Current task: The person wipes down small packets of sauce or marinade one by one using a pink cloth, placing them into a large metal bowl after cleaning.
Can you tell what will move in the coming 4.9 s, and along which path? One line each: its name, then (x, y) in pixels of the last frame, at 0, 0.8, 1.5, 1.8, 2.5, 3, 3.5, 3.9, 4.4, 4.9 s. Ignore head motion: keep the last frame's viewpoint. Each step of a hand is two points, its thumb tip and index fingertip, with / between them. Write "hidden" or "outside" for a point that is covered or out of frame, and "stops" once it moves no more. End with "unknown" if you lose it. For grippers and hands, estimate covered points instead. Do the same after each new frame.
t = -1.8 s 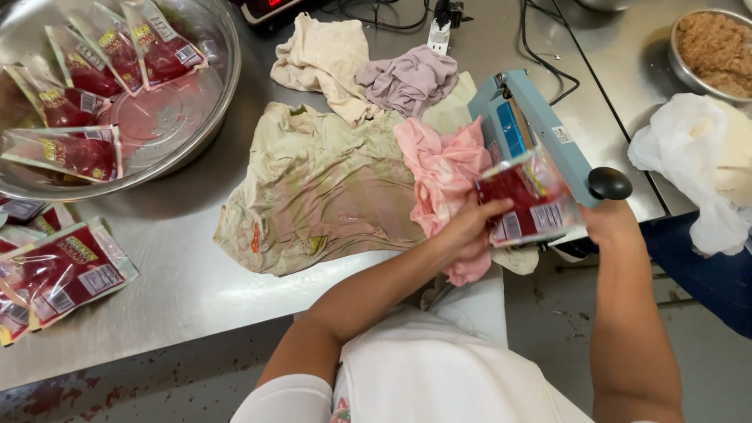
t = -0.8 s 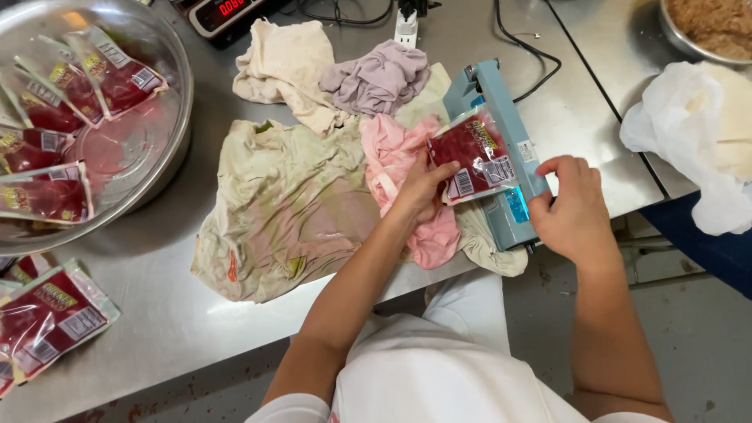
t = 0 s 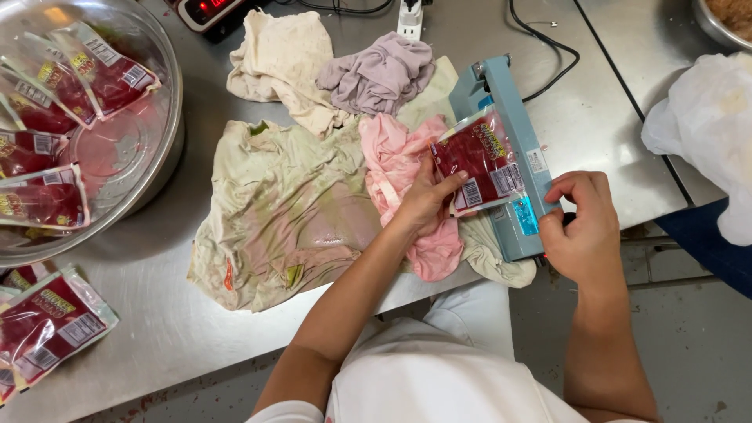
red sauce packet: (478, 162) (480, 164) (479, 164) (480, 164) (421, 215) (317, 235) (320, 233) (321, 228) (315, 238) (312, 239)
pink cloth: (404, 182) (404, 182) (404, 182) (404, 182) (404, 182) (404, 182) (404, 182) (415, 193) (352, 189) (349, 186)
blue heat sealer with lever: (512, 150) (511, 160) (512, 157) (514, 157) (510, 168) (511, 164) (517, 160) stops
left hand: (465, 173)/(454, 151) (468, 175)/(454, 154) (465, 175)/(453, 153) (465, 174)/(454, 155) (392, 220)/(388, 185) (336, 237)/(323, 202) (341, 236)/(328, 200) (281, 253)/(269, 252) (280, 257)/(276, 257) (277, 258)/(275, 258)
right hand: (560, 216)/(552, 203) (563, 220)/(548, 225) (561, 219)/(545, 221) (563, 220)/(547, 221) (586, 201)/(566, 194) (592, 176)/(575, 166) (430, 203)/(420, 177) (391, 158)/(384, 125) (287, 216)/(289, 205) (281, 210)/(283, 200)

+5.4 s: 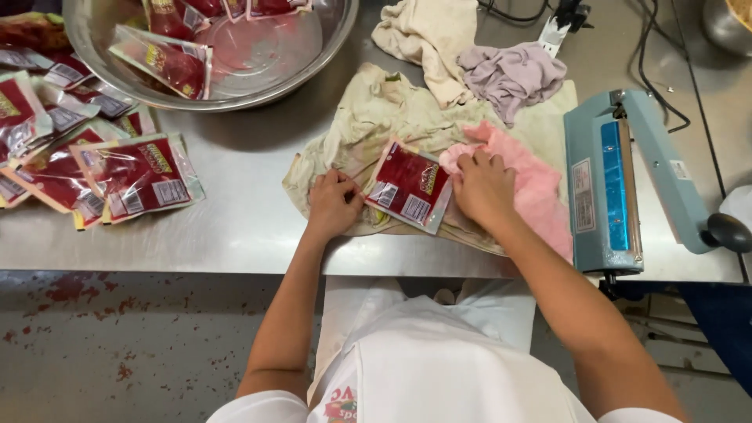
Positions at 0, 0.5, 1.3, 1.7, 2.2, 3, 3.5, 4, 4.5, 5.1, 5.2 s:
red sauce packet: (408, 186) (411, 184) (406, 181) (407, 181) (405, 180) (407, 182) (405, 183) (407, 183) (411, 181) (411, 177) (416, 170)
pink cloth: (517, 186) (514, 204) (546, 217) (546, 218) (517, 224) (518, 222) (513, 221) (527, 204) (537, 208) stops
left hand: (363, 196)/(357, 197) (384, 200)/(381, 184) (430, 218)/(428, 215) (425, 209)/(427, 209) (429, 204)/(421, 208) (417, 234)/(418, 228) (419, 232)/(421, 230) (418, 232)/(417, 231) (435, 212)/(427, 214) (421, 215)/(416, 210) (414, 195)/(409, 194)
right hand: (454, 177)/(460, 168) (439, 208)/(441, 198) (476, 215)/(474, 207) (476, 218)/(474, 204) (446, 229)/(439, 214) (447, 231)/(434, 225) (444, 230)/(432, 218) (459, 195)/(450, 181) (470, 211)/(459, 200) (463, 191)/(456, 174) (469, 189)/(471, 165)

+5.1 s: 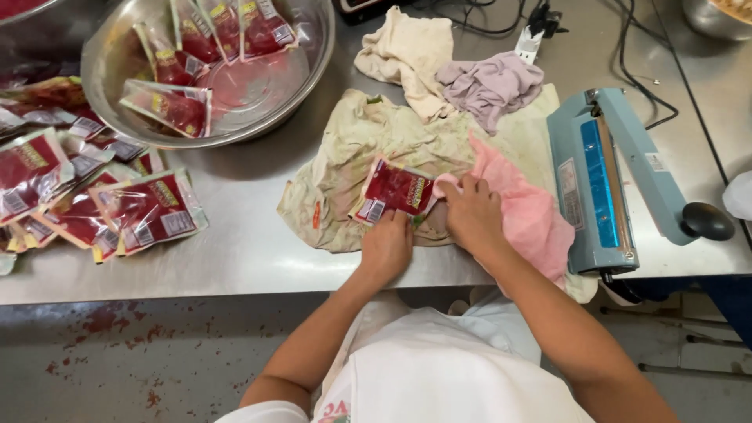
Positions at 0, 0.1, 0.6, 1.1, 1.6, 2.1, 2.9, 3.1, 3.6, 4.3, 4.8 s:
red sauce packet: (396, 193) (397, 185) outside hidden hidden hidden hidden hidden hidden hidden hidden
red sauce packet: (169, 108) (169, 108) (169, 108) (172, 104) (169, 66) (389, 160) (410, 192) (411, 192) (410, 193) hidden hidden
pink cloth: (518, 211) (520, 214) (513, 215) (513, 212) (513, 216) (516, 219) (516, 219) (516, 219) (513, 217) (411, 205) (438, 226)
left hand: (408, 228)/(404, 224) (397, 210)/(392, 209) outside (144, 99)/(136, 96) (155, 33)/(138, 6) (369, 145)/(375, 143) (372, 175)/(378, 180) (371, 174)/(379, 181) (368, 180)/(375, 185) (372, 190)/(376, 197) (385, 194)/(388, 197)
right hand: (450, 202)/(442, 186) (456, 199)/(455, 177) (464, 204)/(456, 181) (461, 203)/(455, 180) (457, 200)/(451, 180) (419, 156)/(419, 147) (454, 184)/(449, 190) (455, 187)/(450, 196) (436, 226)/(456, 181) (372, 237)/(340, 160) (401, 217)/(413, 199)

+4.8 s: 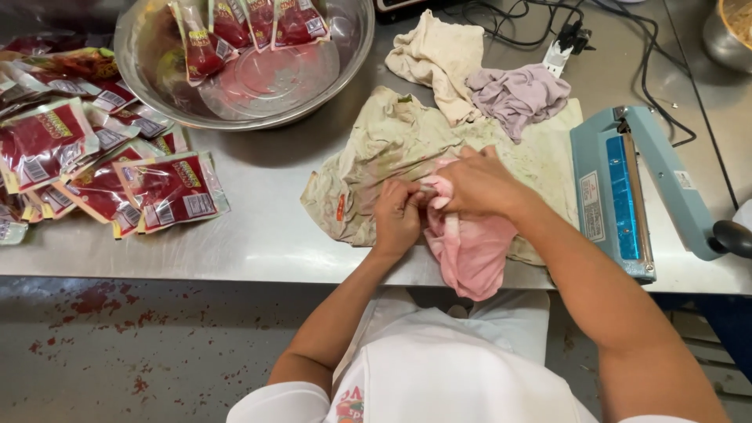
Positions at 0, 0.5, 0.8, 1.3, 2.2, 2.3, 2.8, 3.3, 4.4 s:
red sauce packet: hidden (432, 203) (436, 204) (442, 205) (564, 233) (592, 266) (600, 198) (602, 193) (591, 190)
pink cloth: (470, 226) (489, 219) (458, 227) (526, 218) (529, 156) stops
left hand: (421, 190)/(424, 193) (415, 188)/(418, 190) (414, 196)/(414, 200) (407, 188)/(410, 189) (523, 250)/(544, 230) (552, 281)/(566, 260) (580, 202)/(571, 192) (596, 185)/(581, 180) (589, 176)/(578, 180)
right hand: (434, 214)/(446, 197) (456, 214)/(471, 163) (423, 212)/(425, 191) (519, 192)/(524, 171) (617, 240)/(611, 252) (648, 273)/(644, 286) (663, 205)/(659, 219) (749, 177)/(722, 180) (666, 246)/(659, 232)

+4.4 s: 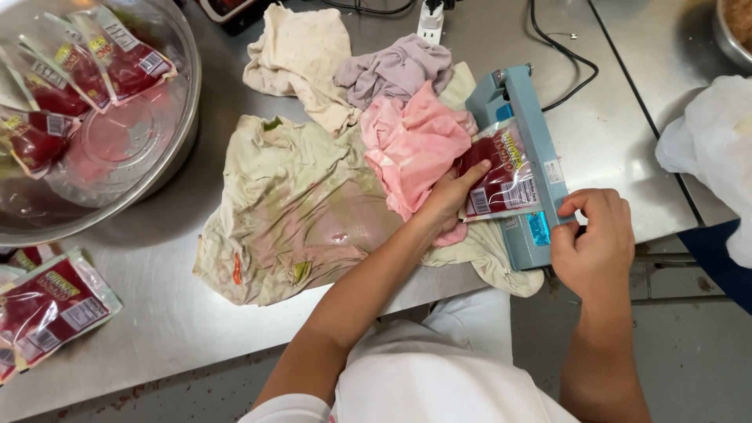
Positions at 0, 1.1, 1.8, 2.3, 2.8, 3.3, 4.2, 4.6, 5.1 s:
red sauce packet: (498, 173) (496, 173) (499, 174) (440, 250) (328, 236) (329, 248) (316, 241) stops
pink cloth: (414, 147) (414, 147) (414, 147) (414, 147) (421, 174) (352, 195) (344, 198) (341, 202) (351, 188)
blue heat sealer with lever: (524, 162) (524, 168) (527, 173) stops
left hand: (489, 162)/(486, 161) (486, 167)/(486, 163) (496, 170)/(484, 163) (429, 245)/(429, 219) (345, 242)/(335, 208) (300, 255)/(292, 256) (280, 255)/(282, 256) (285, 254)/(283, 253) (285, 258)/(284, 258)
right hand: (576, 231)/(565, 218) (575, 231)/(564, 230) (571, 225)/(561, 228) (608, 194)/(605, 184) (356, 193)/(355, 148) (337, 241)/(301, 215) (309, 219)/(285, 198) (307, 225)/(288, 209) (319, 214)/(300, 195)

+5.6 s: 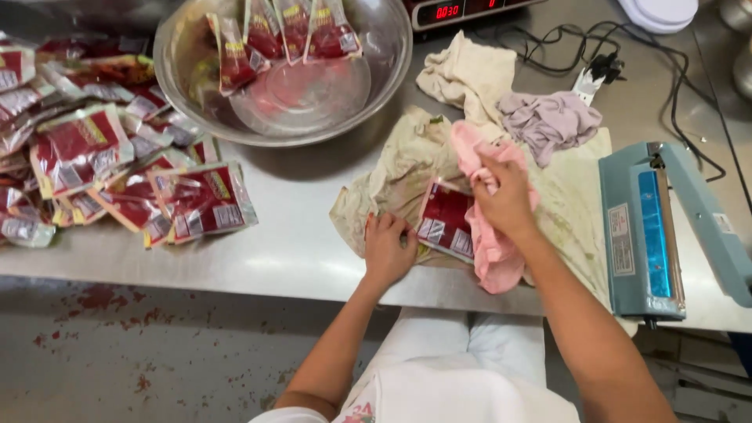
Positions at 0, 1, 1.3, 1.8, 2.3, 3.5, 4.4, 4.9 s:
red sauce packet: (448, 220) (465, 210) (459, 213) (444, 218) (440, 223) (452, 222) (443, 214) (443, 215)
pink cloth: (496, 206) (529, 236) (533, 224) (491, 213) (487, 206) (535, 256) (559, 270) (540, 264)
left hand: (413, 234)/(409, 234) (425, 220)/(411, 218) (425, 233)/(417, 232) (417, 235)/(413, 237) (411, 248)/(404, 249) (410, 240)/(402, 245) (461, 253)/(452, 254) (459, 243)/(454, 249)
right hand: (477, 188)/(476, 156) (520, 202)/(508, 164) (498, 219)/(473, 193) (453, 197)/(437, 195) (444, 191)/(432, 186) (509, 284)/(482, 275) (513, 253)/(511, 227) (475, 264)/(466, 249)

